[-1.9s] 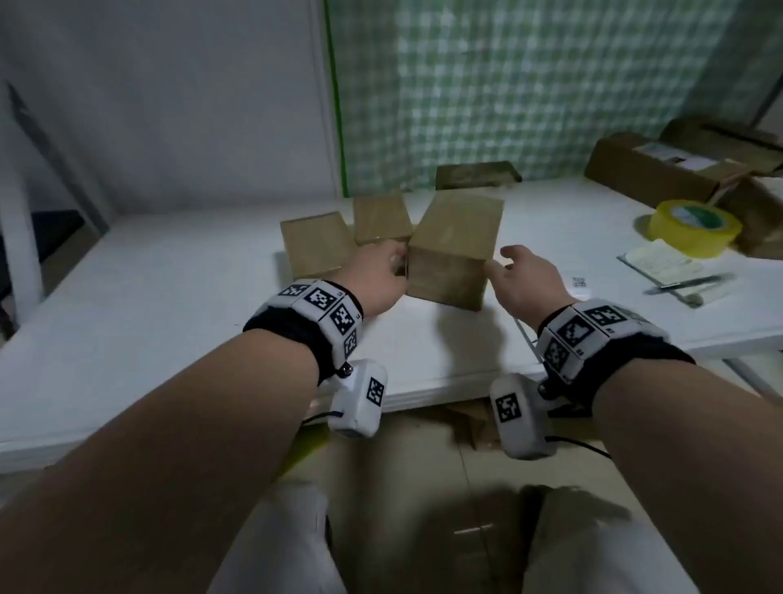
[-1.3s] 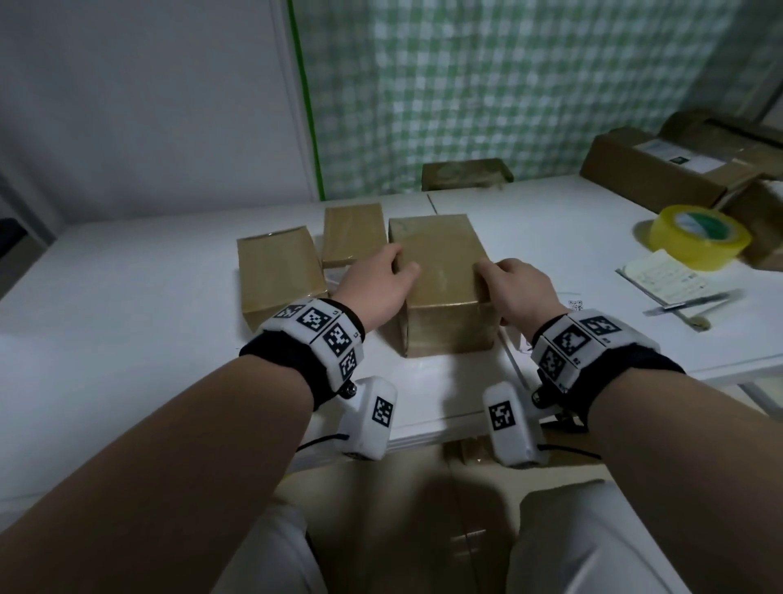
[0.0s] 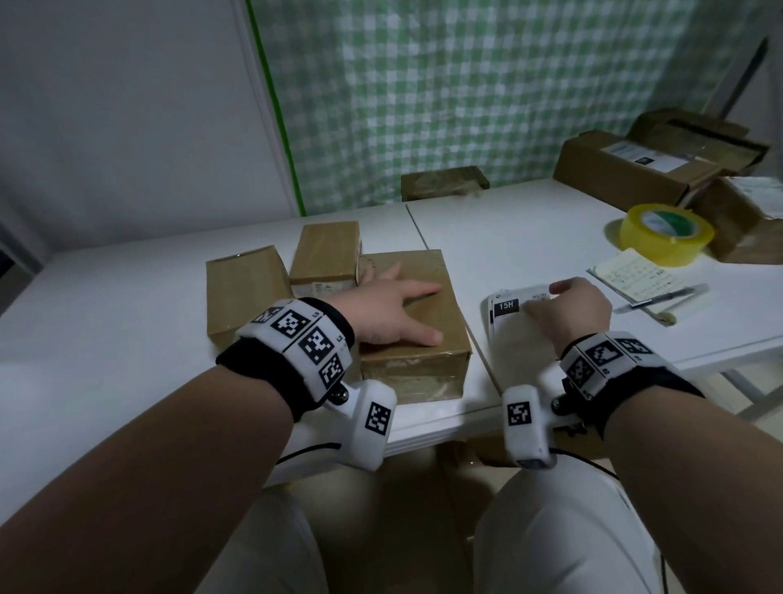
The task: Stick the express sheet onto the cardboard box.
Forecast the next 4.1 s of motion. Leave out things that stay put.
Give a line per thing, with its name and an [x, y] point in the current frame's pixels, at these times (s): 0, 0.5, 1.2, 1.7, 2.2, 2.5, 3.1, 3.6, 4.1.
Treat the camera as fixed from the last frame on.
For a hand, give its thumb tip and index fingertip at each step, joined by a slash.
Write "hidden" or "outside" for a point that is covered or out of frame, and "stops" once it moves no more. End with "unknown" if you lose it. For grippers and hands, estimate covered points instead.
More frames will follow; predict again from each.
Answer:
white express sheet: [516, 321] [523, 289] [385, 253] [364, 261] [408, 234] [401, 250] [397, 239] [394, 259] [389, 262]
left hand: [445, 340]/[442, 281] [442, 313]/[435, 274] [382, 261]/[383, 217] [364, 268]/[365, 227] [411, 257]/[417, 253] [407, 243]/[413, 245] [406, 234]/[409, 243] [408, 240]/[417, 246] [411, 240]/[418, 242]
right hand: [535, 303]/[551, 291] [526, 265]/[529, 275] [428, 263]/[431, 271] [418, 275]/[413, 278] [408, 265]/[409, 268] [411, 259]/[409, 269] [409, 242]/[407, 255] [415, 243]/[410, 255] [410, 250]/[407, 261]

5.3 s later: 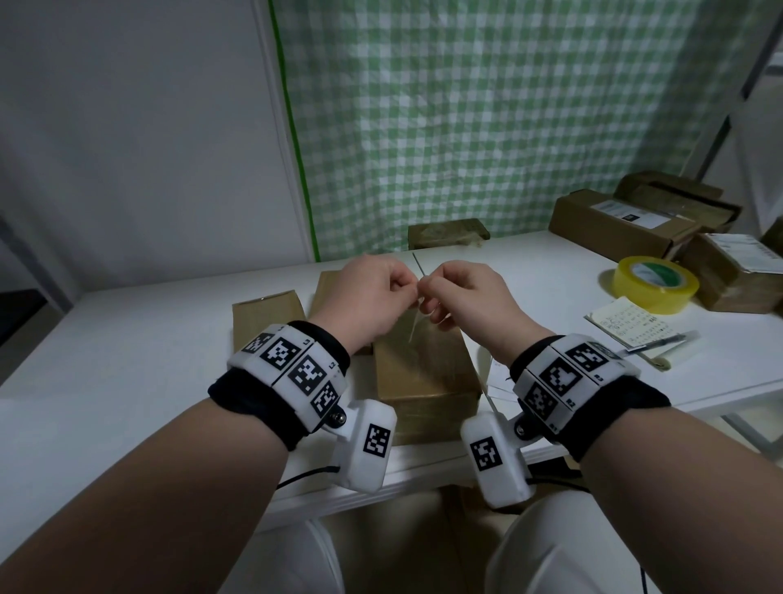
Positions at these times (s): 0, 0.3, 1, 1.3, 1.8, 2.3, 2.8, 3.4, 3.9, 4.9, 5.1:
white express sheet: [417, 312] [418, 313] [424, 299] [424, 300] [425, 286] [440, 268] [426, 290] [419, 275] [426, 275] [413, 271] [421, 287]
left hand: [421, 283]/[424, 295] [419, 286]/[426, 296] [408, 271]/[414, 279] [423, 274]/[417, 289] [402, 272]/[398, 283] [428, 274]/[422, 283] [388, 286]/[386, 289] [397, 278]/[400, 275] [377, 264]/[377, 274] [411, 279]/[413, 287] [400, 301]/[411, 286]
right hand: [423, 284]/[421, 297] [424, 284]/[423, 298] [424, 280]/[431, 293] [425, 272]/[428, 287] [435, 273]/[442, 294] [419, 283]/[418, 306] [457, 288]/[470, 302] [435, 279]/[448, 285] [470, 269]/[480, 281] [449, 262]/[450, 251] [447, 285]/[460, 273]

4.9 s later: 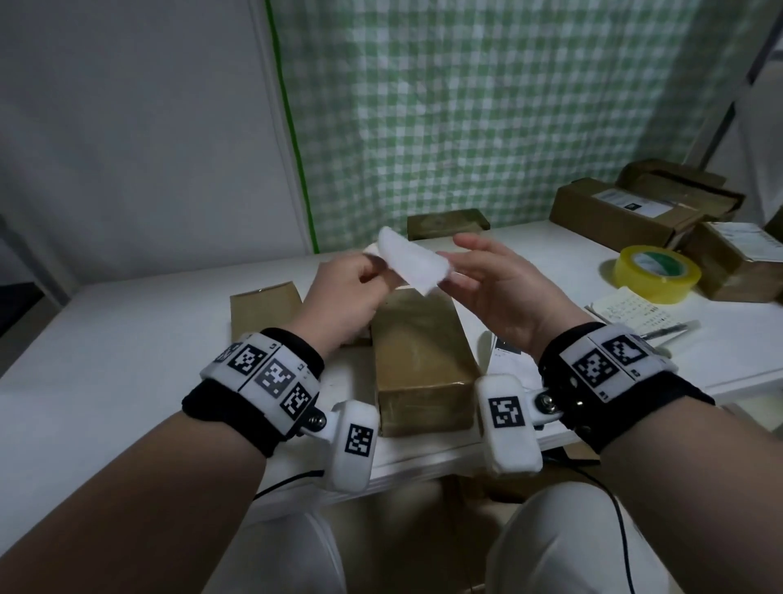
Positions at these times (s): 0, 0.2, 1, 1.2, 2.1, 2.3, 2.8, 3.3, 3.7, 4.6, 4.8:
large brown cardboard box: [423, 363] [423, 363] [423, 363] [423, 363] [423, 363] [423, 363] [423, 363] [423, 363] [424, 380] [416, 385] [416, 384]
white express sheet: [412, 261] [420, 277] [404, 264] [414, 276] [415, 324] [417, 326] [419, 328] [419, 331] [420, 330] [424, 337] [425, 336]
left hand: [410, 269]/[412, 277] [399, 291]/[410, 276] [386, 305]/[393, 273] [399, 324]/[400, 285] [402, 363]/[408, 331] [404, 364]/[410, 332] [401, 368]/[410, 333] [414, 368]/[399, 328] [419, 367]/[381, 304] [445, 389]/[391, 297] [453, 386]/[396, 319]
right hand: [449, 252]/[450, 240] [446, 274]/[460, 263] [451, 278]/[457, 302] [441, 284]/[453, 298] [445, 364]/[443, 346] [444, 364]/[445, 348] [444, 367]/[446, 351] [438, 362]/[460, 342] [452, 346]/[475, 309] [444, 326]/[455, 340] [447, 327]/[460, 337]

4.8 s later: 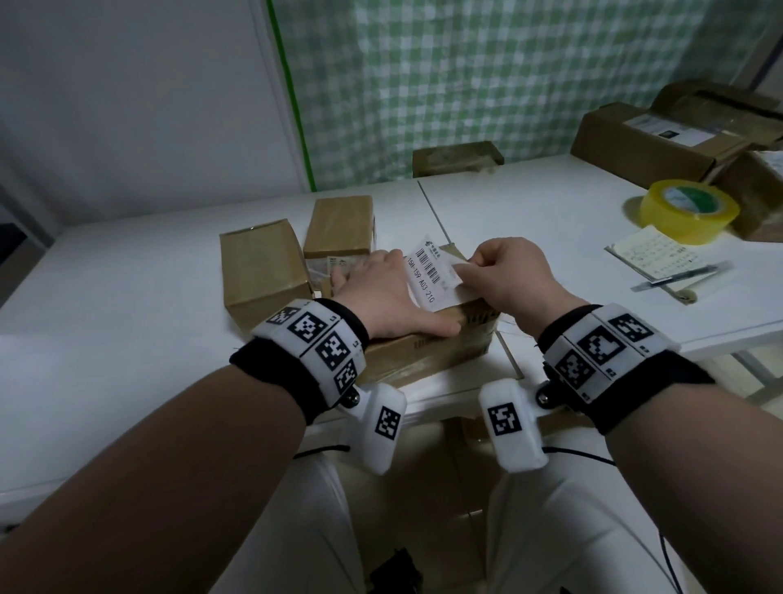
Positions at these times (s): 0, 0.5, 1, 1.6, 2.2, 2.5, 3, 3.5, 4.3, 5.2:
large brown cardboard box: [422, 326] [429, 318] [430, 317] [432, 317] [416, 328] [411, 327] [405, 329] [398, 347] [398, 350] [423, 344]
white express sheet: [432, 277] [439, 286] [446, 285] [445, 285] [427, 285] [429, 287] [394, 290] [361, 314] [402, 300] [417, 320]
white backing paper strip: hidden [573, 239] [578, 260] [566, 261] [554, 262] stops
left hand: [461, 329]/[400, 259] [459, 329]/[400, 250] [460, 327]/[401, 249] [461, 327]/[403, 250] [463, 321]/[405, 248] [472, 329]/[421, 254] [428, 328]/[382, 258] [415, 365]/[380, 277] [409, 360]/[395, 279] [401, 346]/[391, 266]
right hand: [456, 267]/[471, 276] [602, 248]/[604, 258] [599, 267]/[597, 245] [552, 220]/[549, 201] [440, 260]/[454, 278] [444, 263]/[452, 262] [423, 239]/[418, 226] [372, 244]/[374, 232] [348, 253]/[356, 236] [458, 271]/[461, 276]

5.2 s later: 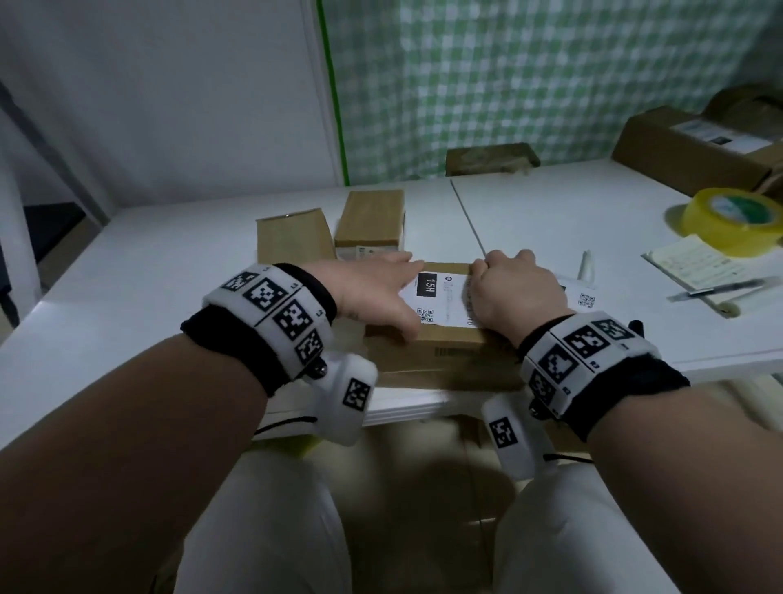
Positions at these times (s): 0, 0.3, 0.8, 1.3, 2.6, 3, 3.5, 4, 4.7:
large brown cardboard box: [447, 333] [464, 363] [464, 363] [464, 363] [442, 348] [451, 343] [502, 175] [526, 160] [513, 175]
white express sheet: [443, 300] [455, 324] [482, 377] [482, 377] [439, 324] [442, 319] [490, 146] [528, 136] [519, 152]
small brown cardboard box: [371, 224] [371, 224] [371, 224] [371, 224] [371, 224] [371, 224] [371, 224] [377, 226] [387, 228]
left hand: [424, 335]/[419, 257] [496, 271]/[475, 243] [451, 283]/[422, 231] [555, 284]/[538, 241] [446, 312]/[397, 260] [412, 374]/[397, 252] [521, 180]/[458, 162] [459, 153]/[457, 151] [421, 200]/[384, 188]
right hand: [486, 266]/[489, 272] [487, 302]/[491, 283] [501, 279]/[505, 282] [490, 306]/[511, 272] [471, 280]/[483, 254] [548, 267]/[538, 269] [511, 153]/[517, 186] [548, 140]/[541, 156] [537, 148]/[546, 160]

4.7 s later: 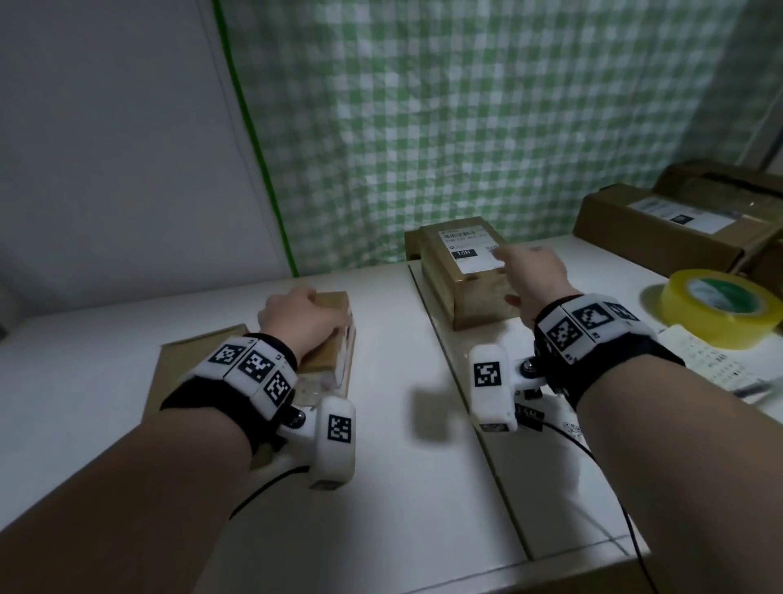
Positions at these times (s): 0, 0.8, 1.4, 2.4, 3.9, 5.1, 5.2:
small brown cardboard box: [324, 343] [396, 412] [405, 413] [394, 421] [369, 523] stops
white express sheet: [544, 441] [544, 441] [539, 445] [476, 402] [342, 412] [379, 406] [377, 403]
left hand: [361, 312]/[323, 293] [361, 409]/[375, 348] [434, 435]/[395, 346] [398, 439]/[359, 381] [318, 443]/[314, 368] [377, 462]/[381, 450] [371, 457]/[384, 455]
right hand: [490, 247]/[502, 257] [543, 382]/[528, 371] [558, 445]/[568, 446] [515, 389]/[520, 386] [397, 453]/[402, 468] [376, 448]/[375, 456] [375, 445]/[373, 451]

